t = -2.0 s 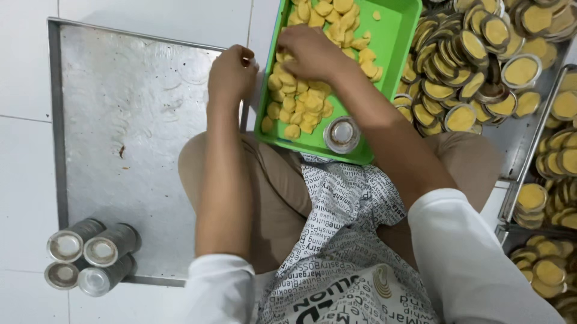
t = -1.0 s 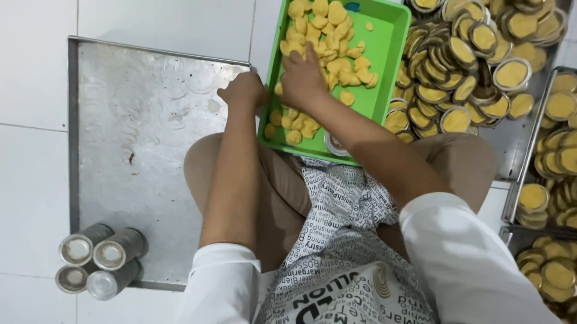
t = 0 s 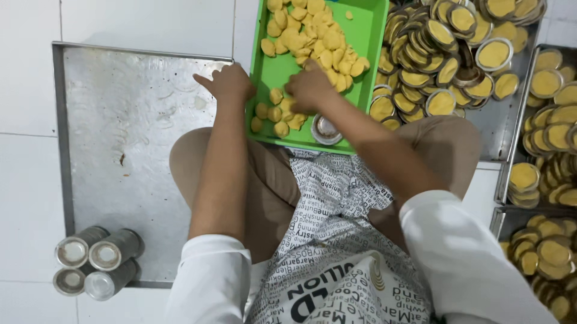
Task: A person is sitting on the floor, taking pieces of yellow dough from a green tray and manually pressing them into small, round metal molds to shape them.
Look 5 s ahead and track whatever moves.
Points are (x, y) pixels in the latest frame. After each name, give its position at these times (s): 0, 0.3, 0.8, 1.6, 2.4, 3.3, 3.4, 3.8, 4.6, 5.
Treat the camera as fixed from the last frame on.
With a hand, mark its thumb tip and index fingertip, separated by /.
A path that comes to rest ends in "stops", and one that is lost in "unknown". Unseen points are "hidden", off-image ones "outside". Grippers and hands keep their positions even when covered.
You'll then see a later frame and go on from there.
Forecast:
round metal mold: (326, 128) (326, 128) (326, 128) (326, 128) (326, 128) (339, 124) (336, 122) (333, 121) (355, 111) (353, 122)
yellow dough piece: hidden hidden hidden hidden (359, 98) (355, 111) (354, 108) (353, 106) (353, 110) (353, 123)
left hand: (237, 87)/(238, 79) (239, 92)/(241, 82) (239, 90)/(245, 84) (243, 84)/(240, 76) (324, 109)/(332, 96) (328, 111)/(325, 109) (325, 110)/(324, 105) (321, 108)/(317, 108) (359, 115)/(345, 93) (350, 111)/(351, 100)
right hand: (292, 111)/(290, 97) (338, 91)/(341, 92) (273, 111)/(267, 82) (342, 71)/(337, 42) (357, 108)/(366, 94) (357, 109)/(358, 108) (357, 107)/(358, 109) (356, 103)/(357, 104) (369, 103)/(353, 118) (363, 107)/(353, 118)

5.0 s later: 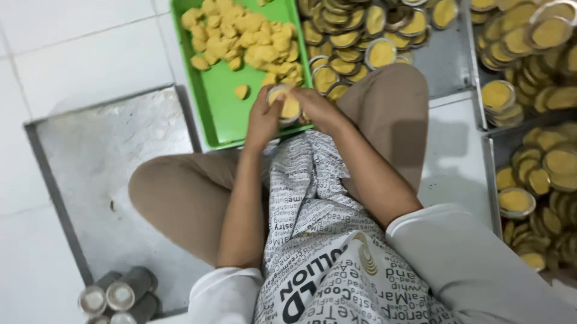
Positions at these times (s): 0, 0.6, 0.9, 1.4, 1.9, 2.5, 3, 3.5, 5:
round metal mold: (284, 103) (381, 29) (381, 29) (381, 29) (381, 29) (381, 29) (381, 29) (381, 29) hidden
round metal mold: hidden (282, 110) (279, 109) (277, 99) (282, 93) (376, 19) (383, 14) (383, 14) hidden
round metal mold: hidden hidden hidden hidden hidden (283, 111) (281, 110) (276, 90) (388, 17)
yellow dough piece: (286, 104) (381, 27) (381, 27) (381, 27) (381, 27) hidden hidden hidden hidden
yellow dough piece: hidden (314, 74) (280, 89) (277, 100) (281, 92) (376, 19) (383, 14) (383, 14) hidden
yellow dough piece: hidden hidden hidden hidden hidden hidden (288, 80) (277, 93) (388, 17)
left hand: (281, 94)/(280, 84) (269, 103)/(266, 99) (264, 98)/(259, 100) (265, 90)/(273, 87) (294, 91)/(275, 74) (269, 109)/(274, 93) (267, 105)/(263, 106) (265, 92)/(267, 96) (273, 102)/(276, 91)
right hand: (290, 86)/(286, 100) (313, 76)/(317, 63) (282, 94)/(289, 74) (273, 93)/(275, 94) (294, 76)/(287, 84) (331, 38)/(336, 37) (286, 87)/(294, 79) (273, 103)/(281, 90) (306, 52)/(308, 49)

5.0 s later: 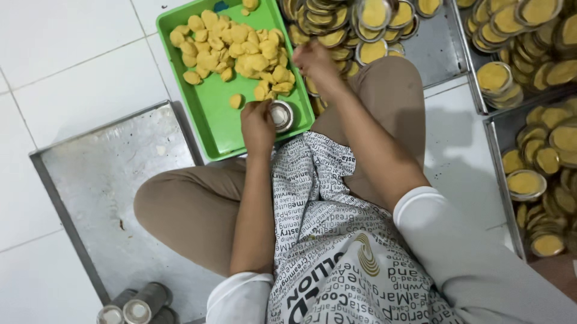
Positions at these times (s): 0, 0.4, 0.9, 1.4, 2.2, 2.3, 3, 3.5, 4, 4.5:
round metal mold: (280, 116) (277, 117) (279, 115) (277, 102) (274, 101) (276, 102) (346, 29) (377, 41) stops
round metal mold: hidden hidden hidden hidden hidden hidden (279, 116) (268, 98) (276, 93) (282, 92)
yellow dough piece: hidden hidden (296, 80) (282, 95) (274, 101) (278, 101) (346, 29) (377, 41) stops
yellow dough piece: hidden hidden hidden hidden hidden hidden (329, 60) (271, 99) (279, 94) (281, 92)
left hand: (267, 110)/(268, 98) (266, 113)/(260, 108) (264, 112)/(259, 112) (268, 96)/(264, 99) (268, 95)/(263, 87) (262, 95)/(265, 86) (267, 110)/(263, 97) (257, 100)/(253, 104) (267, 83)/(264, 75) (281, 97)/(265, 84)
right hand: (294, 57)/(295, 54) (283, 100)/(286, 86) (299, 71)/(304, 66) (274, 101)/(271, 85) (275, 90)/(269, 101) (270, 97)/(270, 102) (335, 38)/(329, 48) (269, 104)/(267, 86) (274, 90)/(276, 93) (286, 84)/(281, 94)

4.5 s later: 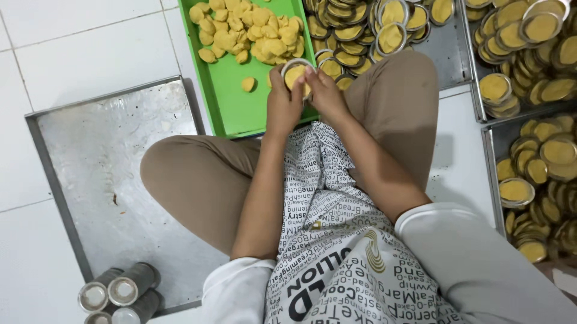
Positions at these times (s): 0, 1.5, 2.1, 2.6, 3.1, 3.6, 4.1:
round metal mold: (298, 78) (379, 23) stops
round metal mold: hidden (277, 84) (284, 96) (300, 95) (351, 19) (390, 4) (390, 4)
round metal mold: hidden hidden hidden hidden (291, 99) (284, 102) (282, 90)
yellow dough piece: (297, 78) (378, 23) stops
yellow dough piece: hidden (290, 83) (285, 97) (302, 98) (351, 19) (390, 4) (390, 4)
yellow dough piece: hidden hidden hidden hidden (356, 54) (299, 85) (284, 91)
left hand: (303, 77)/(288, 64) (270, 86)/(266, 88) (289, 90)/(283, 86) (290, 81)/(290, 69) (277, 97)/(279, 82) (269, 99)/(263, 100) (282, 85)/(277, 86)
right hand: (307, 67)/(300, 77) (295, 91)/(295, 74) (289, 93)/(288, 96) (298, 78)/(296, 88) (359, 22)/(348, 30) (293, 95)/(299, 80) (285, 91)/(290, 89)

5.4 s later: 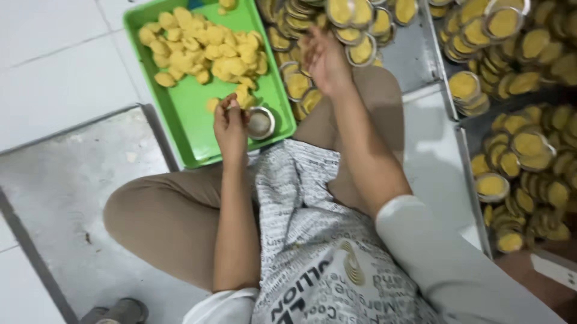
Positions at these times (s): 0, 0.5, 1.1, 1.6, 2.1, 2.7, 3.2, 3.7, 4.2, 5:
round metal mold: (259, 122) (259, 122) (258, 123) (250, 113) (257, 122) (283, 87) (338, 48) stops
round metal mold: hidden hidden hidden hidden hidden (261, 125) (256, 122) (250, 112) (254, 112) outside
yellow dough piece: hidden hidden (276, 104) (249, 114) (258, 122) (283, 87) (338, 48) stops
yellow dough piece: hidden hidden (276, 82) (277, 110) (281, 132) (279, 107) (277, 88) (251, 111) (256, 111) outside
left hand: (232, 102)/(234, 96) (224, 105)/(223, 99) (246, 119)/(242, 116) (253, 114)/(242, 110) (254, 113)/(257, 105) (249, 107)/(265, 105) (242, 118)/(238, 117) (244, 108)/(246, 105) (243, 107)/(243, 99) (240, 106)/(244, 103)
right hand: (319, 33)/(310, 25) (247, 83)/(237, 66) (280, 86)/(271, 86) (257, 116)/(265, 94) (265, 107)/(255, 117) (291, 73)/(285, 82) (275, 93)/(278, 83) (256, 101)/(259, 97) (254, 115)/(255, 110) (314, 30)/(312, 30)

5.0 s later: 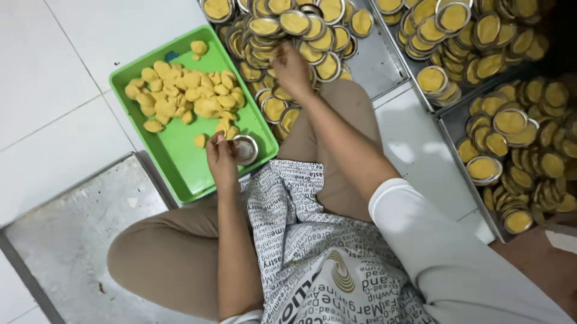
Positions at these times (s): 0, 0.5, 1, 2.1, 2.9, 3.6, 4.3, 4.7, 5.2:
round metal mold: (243, 149) (243, 149) (243, 149) (239, 150) (222, 149) (232, 137) (274, 71) stops
round metal mold: hidden hidden hidden hidden hidden hidden (240, 149) (230, 138) (240, 141)
yellow dough piece: hidden hidden hidden (234, 116) (221, 151) (232, 137) (274, 71) stops
yellow dough piece: hidden hidden hidden hidden hidden (261, 146) (250, 114) (229, 139) (242, 142)
left hand: (219, 138)/(224, 134) (216, 147)/(221, 143) (219, 142)/(222, 137) (229, 148)/(224, 146) (223, 139)/(223, 138) (229, 136)/(222, 126) (225, 144)/(220, 147) (227, 135)/(222, 133) (226, 134)/(227, 127)
right hand: (275, 58)/(273, 58) (278, 76)/(278, 41) (314, 67)/(311, 42) (224, 120)/(236, 106) (221, 143)/(222, 138) (239, 125)/(241, 129) (250, 120)/(250, 107) (228, 134)/(240, 133) (231, 130)/(235, 133)

